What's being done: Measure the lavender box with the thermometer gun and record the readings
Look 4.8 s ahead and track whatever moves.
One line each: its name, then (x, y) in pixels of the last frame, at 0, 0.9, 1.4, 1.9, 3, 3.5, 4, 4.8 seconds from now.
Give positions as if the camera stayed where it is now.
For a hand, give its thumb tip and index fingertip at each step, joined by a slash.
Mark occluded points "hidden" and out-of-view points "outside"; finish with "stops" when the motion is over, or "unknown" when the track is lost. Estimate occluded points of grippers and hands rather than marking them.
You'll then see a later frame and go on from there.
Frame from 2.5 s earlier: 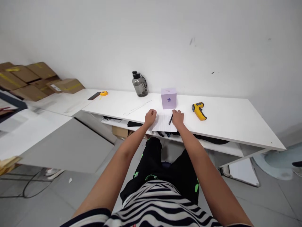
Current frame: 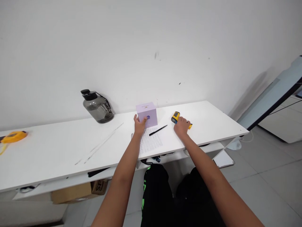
yellow thermometer gun: (179, 119) (178, 119) (178, 119) (178, 119) (177, 117) (166, 113) (153, 123) (157, 120)
left hand: (147, 115)/(137, 113) (146, 116)/(140, 115) (146, 115)/(140, 115) (146, 114)/(141, 115) (146, 113)/(140, 114) (144, 112)/(141, 113) (142, 112)/(145, 113) (147, 114)/(143, 114)
right hand: (178, 123)/(178, 117) (178, 124)/(176, 118) (179, 124)/(176, 118) (179, 124)/(176, 118) (177, 123)/(178, 118) (161, 119)/(163, 115) (150, 131)/(151, 126) (152, 126)/(156, 127)

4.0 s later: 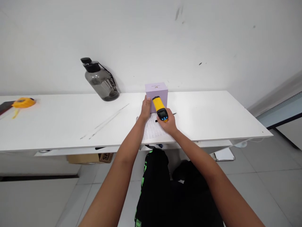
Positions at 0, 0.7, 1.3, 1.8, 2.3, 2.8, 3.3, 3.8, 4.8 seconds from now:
yellow thermometer gun: (160, 109) (164, 106) (164, 106) (164, 106) (163, 107) (177, 103) stops
right hand: (156, 117)/(158, 111) (160, 112)/(163, 113) (159, 111)/(162, 113) (159, 112)/(162, 112) (159, 113)/(163, 112) (169, 106)/(172, 106) (167, 107)/(171, 107) (167, 107)/(171, 108) (169, 106)/(174, 103)

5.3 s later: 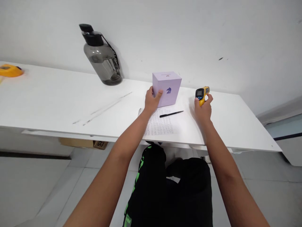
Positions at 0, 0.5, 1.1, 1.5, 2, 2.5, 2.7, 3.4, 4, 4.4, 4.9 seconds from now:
yellow thermometer gun: (202, 95) (195, 101) (197, 105) stops
black pen: (171, 114) (171, 114) (169, 118) (185, 123) (186, 109) (183, 109) (182, 108) (183, 109) (184, 110) (188, 111) (187, 111)
right hand: (195, 100)/(205, 94) (191, 106)/(195, 105) (177, 113)/(173, 112) (170, 112)/(173, 112) (169, 104)/(173, 112) (169, 106)/(174, 113) (169, 105)/(173, 113) (170, 105)/(174, 113) (169, 104)/(174, 112) (169, 104)/(173, 110) (172, 103)/(174, 110)

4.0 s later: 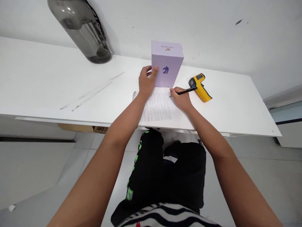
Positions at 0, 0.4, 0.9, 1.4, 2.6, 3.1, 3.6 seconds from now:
yellow thermometer gun: (200, 87) (200, 87) (200, 87) (200, 87) (201, 81) (186, 72) (170, 73)
black pen: (184, 91) (186, 92) (188, 92) (179, 101) (169, 104) stops
left hand: (157, 65)/(154, 67) (156, 65)/(154, 68) (158, 64)/(154, 65) (166, 74)/(147, 54) unknown
right hand: (167, 86)/(173, 96) (167, 86)/(172, 94) (171, 85)/(173, 93) (170, 93)/(168, 92) (195, 83)/(200, 81) (175, 86)/(184, 70) (156, 83)/(161, 78)

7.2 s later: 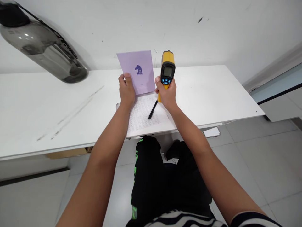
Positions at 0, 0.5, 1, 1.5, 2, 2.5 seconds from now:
yellow thermometer gun: (168, 71) (168, 70) (167, 70) (166, 71) (180, 76) (169, 82)
right hand: (152, 75)/(156, 75) (153, 74)/(156, 75) (152, 78)/(155, 76) (149, 76)/(154, 75) (172, 85)/(179, 81) (163, 87)/(172, 82)

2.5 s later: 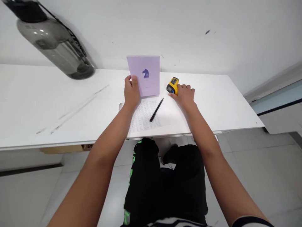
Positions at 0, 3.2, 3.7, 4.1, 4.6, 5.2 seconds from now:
lavender box: (145, 76) hidden (153, 78) stops
yellow thermometer gun: (174, 86) (179, 91) stops
black pen: (157, 110) (172, 97) (173, 97) (173, 96) (174, 104) (171, 105)
right hand: (168, 91)/(177, 87) (159, 97)/(163, 104) (159, 97)/(164, 104) (159, 98)/(164, 104) (159, 94)/(162, 99) (161, 97)/(160, 96)

